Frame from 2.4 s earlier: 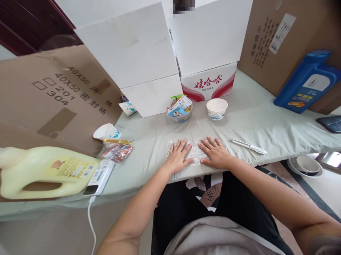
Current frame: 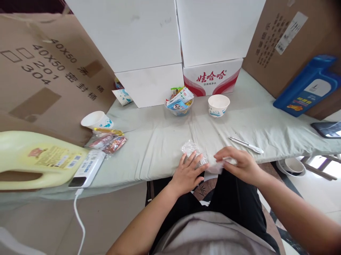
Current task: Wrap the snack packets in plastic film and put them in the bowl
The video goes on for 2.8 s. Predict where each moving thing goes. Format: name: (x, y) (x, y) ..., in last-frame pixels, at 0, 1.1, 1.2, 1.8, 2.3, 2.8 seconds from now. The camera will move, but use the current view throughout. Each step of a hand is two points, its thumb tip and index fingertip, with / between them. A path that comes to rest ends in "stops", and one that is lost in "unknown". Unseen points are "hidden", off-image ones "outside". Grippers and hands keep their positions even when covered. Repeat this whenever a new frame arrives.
clear plastic film: (201, 158) (199, 157) (200, 158) (198, 154) (199, 159) (195, 153)
left hand: (204, 178)/(208, 165) (194, 155)/(195, 152) (194, 156)/(195, 150) (196, 157)/(198, 147) (198, 161)/(200, 146) (191, 159)/(195, 143)
right hand: (221, 160)/(215, 158) (197, 146)/(193, 142) (201, 153)/(197, 146) (207, 171)/(200, 160) (205, 170)/(201, 169) (196, 146)/(199, 148)

